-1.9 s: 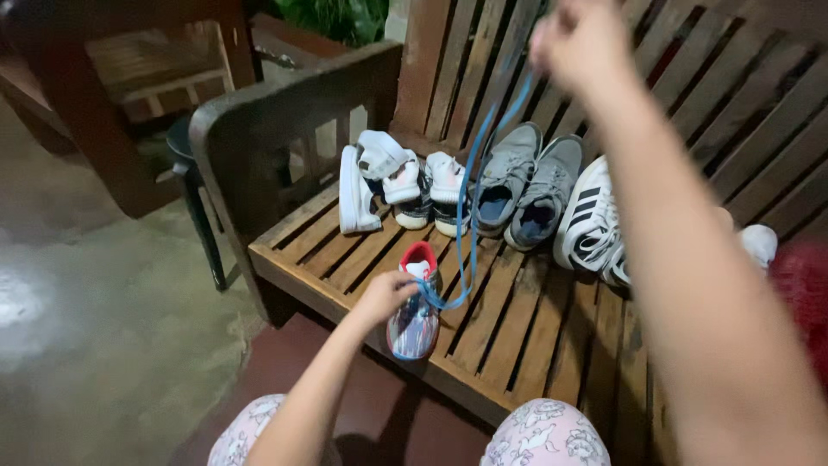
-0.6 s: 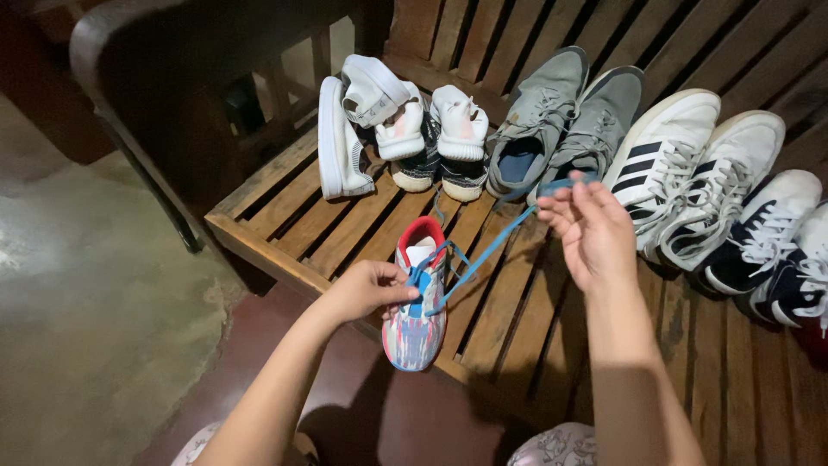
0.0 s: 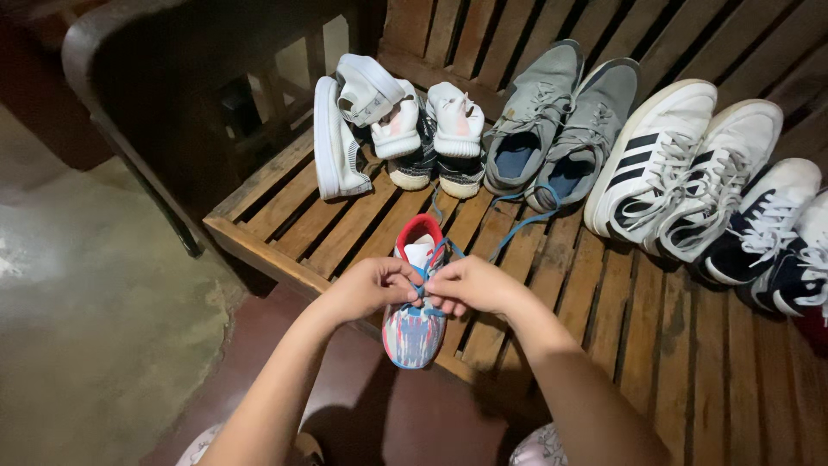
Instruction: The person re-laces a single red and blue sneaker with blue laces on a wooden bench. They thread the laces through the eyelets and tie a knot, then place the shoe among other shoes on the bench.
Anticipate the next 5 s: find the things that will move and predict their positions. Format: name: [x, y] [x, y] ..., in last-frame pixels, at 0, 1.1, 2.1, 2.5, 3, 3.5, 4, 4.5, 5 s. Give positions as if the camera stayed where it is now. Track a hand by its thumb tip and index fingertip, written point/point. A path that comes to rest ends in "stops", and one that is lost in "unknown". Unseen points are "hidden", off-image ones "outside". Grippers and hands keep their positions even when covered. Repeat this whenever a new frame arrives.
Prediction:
blue shoelace: [442, 259] [446, 262] [449, 272] [436, 281] [431, 281] [428, 271] [417, 293] [413, 298] [420, 290]
left hand: [412, 296]/[418, 287] [424, 277]/[430, 279] [427, 288]/[433, 285] [423, 279]/[427, 282] [410, 290]/[417, 283] [408, 289]/[407, 271] [385, 295]/[380, 266] [392, 305]/[388, 288] [417, 298]/[417, 288]
right hand: [430, 286]/[431, 298] [461, 238]/[452, 236] [464, 235]/[466, 243] [433, 272]/[438, 276] [439, 276]/[445, 293] [444, 269]/[454, 289] [440, 277]/[448, 292] [435, 287]/[440, 296] [427, 285]/[430, 289]

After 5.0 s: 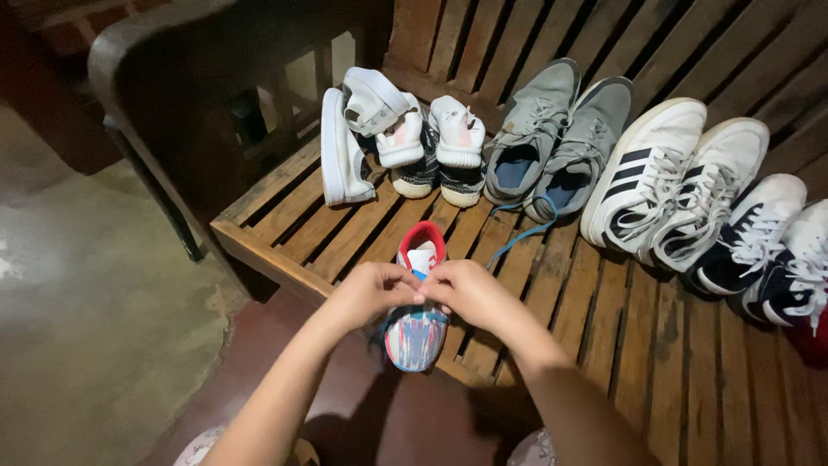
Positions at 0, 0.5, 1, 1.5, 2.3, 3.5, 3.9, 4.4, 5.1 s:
red and blue sneaker: [417, 302] [416, 300] [417, 300] [418, 299] [419, 297] [422, 298] [445, 291] [442, 294] [416, 292]
blue shoelace: [419, 295] [416, 299] [421, 305] [427, 309] [431, 309] [423, 269] [482, 249] [454, 280] [446, 275]
left hand: [417, 303]/[417, 294] [407, 300]/[409, 299] [413, 312]/[413, 304] [417, 311]/[417, 305] [425, 306]/[419, 302] [394, 210]/[408, 204] [414, 241]/[415, 222] [438, 303]/[441, 286] [400, 298]/[411, 285]
right hand: [426, 290]/[428, 294] [430, 299]/[423, 290] [435, 297]/[433, 294] [437, 298]/[437, 294] [446, 301]/[451, 299] [442, 281]/[442, 282] [533, 205]/[522, 202] [471, 278]/[478, 276] [484, 237]/[484, 235]

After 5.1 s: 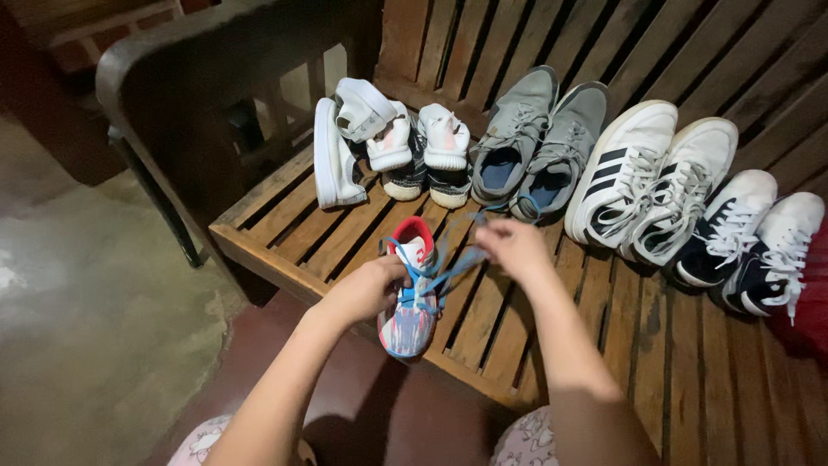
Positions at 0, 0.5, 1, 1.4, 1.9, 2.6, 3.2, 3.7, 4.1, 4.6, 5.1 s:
blue shoelace: [440, 274] [432, 280] [424, 277] [356, 253] [361, 249] [425, 277] [426, 265] [414, 272] [417, 277] [420, 282] [422, 286]
left hand: [396, 296]/[406, 283] [415, 311]/[419, 293] [396, 248]/[396, 249] [319, 197]/[333, 209] [333, 209]/[341, 212] [405, 278]/[406, 286] [388, 271]/[382, 283] [407, 277]/[400, 290] [413, 280]/[405, 291] [418, 273]/[412, 286] [409, 277]/[408, 282]
right hand: [475, 238]/[475, 237] [434, 313]/[443, 313] [459, 302]/[458, 321] [455, 297]/[436, 295] [400, 297]/[403, 295] [451, 276]/[442, 273] [468, 264]/[468, 280] [422, 280]/[425, 284] [429, 285]/[420, 258] [420, 280]/[413, 271] [427, 286]/[426, 279]

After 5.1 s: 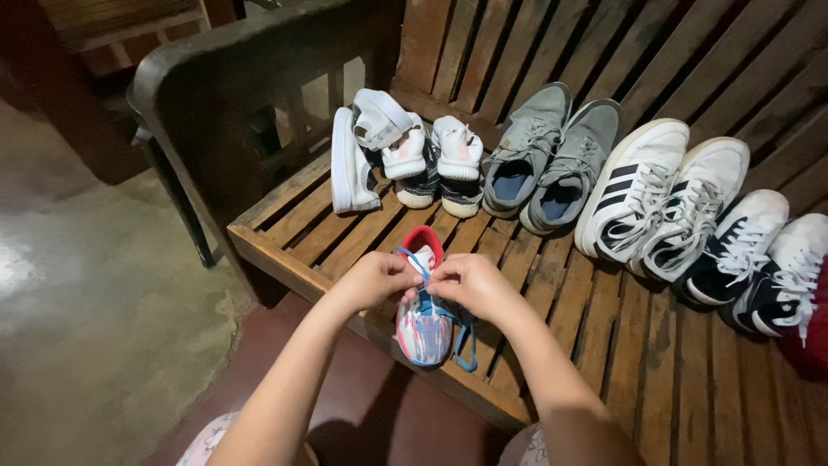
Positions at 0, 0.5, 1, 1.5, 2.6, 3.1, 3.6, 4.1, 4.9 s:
left hand: [417, 283]/[415, 288] [404, 303]/[411, 295] [410, 298]/[412, 289] [407, 307]/[403, 299] [413, 309]/[402, 292] [408, 303]/[396, 301] [324, 263]/[302, 254] [410, 308]/[402, 299] [390, 294]/[375, 282]
right hand: [434, 292]/[434, 286] [432, 292]/[433, 291] [424, 300]/[425, 297] [421, 302]/[421, 299] [459, 289]/[452, 277] [454, 311]/[451, 277] [477, 291]/[482, 285] [488, 267]/[483, 263] [466, 277]/[458, 288]

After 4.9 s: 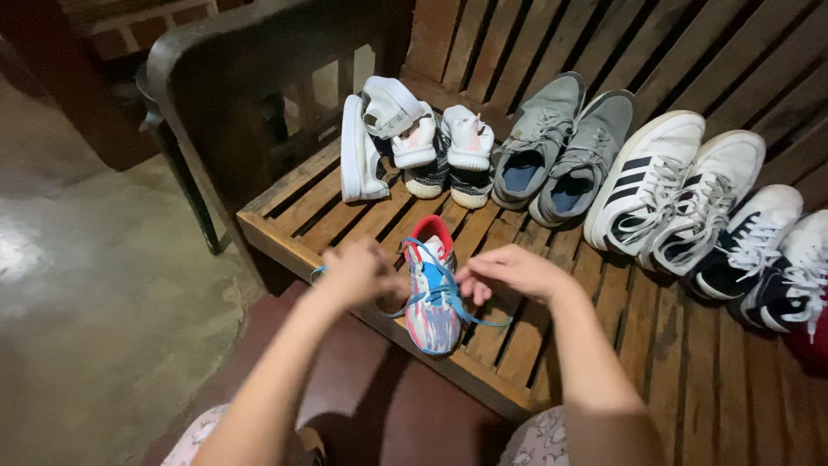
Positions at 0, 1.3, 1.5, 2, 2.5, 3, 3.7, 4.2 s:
red and blue sneaker: [431, 287] [431, 287] [431, 287] [427, 292] [421, 292] [417, 290] [467, 303] [507, 311]
blue shoelace: [436, 287] [451, 290] [448, 297] [444, 298] [424, 300] [422, 302] [466, 314] [505, 324]
left hand: [397, 288]/[382, 276] [337, 251]/[326, 246] [391, 282]/[390, 264] [412, 306]/[420, 280] [412, 288]/[414, 280] [405, 293]/[394, 285] [451, 304]/[444, 297] [487, 325]/[482, 310]
right hand: [474, 271]/[466, 283] [563, 222]/[573, 224] [469, 266]/[465, 250] [450, 294]/[448, 289] [435, 303]/[431, 293] [440, 304]/[448, 293] [491, 314]/[492, 312] [516, 318]/[515, 305]

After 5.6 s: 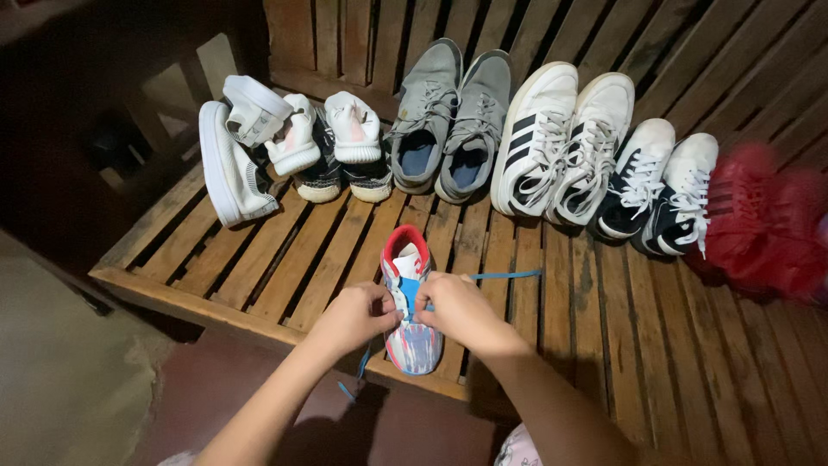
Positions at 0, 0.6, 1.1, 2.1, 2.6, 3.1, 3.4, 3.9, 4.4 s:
left hand: [394, 320]/[383, 315] [396, 317]/[391, 310] [391, 319]/[386, 312] [393, 313]/[389, 305] [398, 325]/[398, 305] [403, 330]/[400, 318] [394, 316]/[375, 314] [385, 300]/[370, 325] [385, 312]/[372, 321]
right hand: [421, 320]/[423, 310] [424, 318]/[423, 313] [424, 318]/[429, 310] [418, 316]/[418, 310] [420, 315]/[414, 305] [422, 312]/[420, 303] [422, 314]/[429, 308] [431, 299]/[428, 296] [405, 305]/[395, 290]

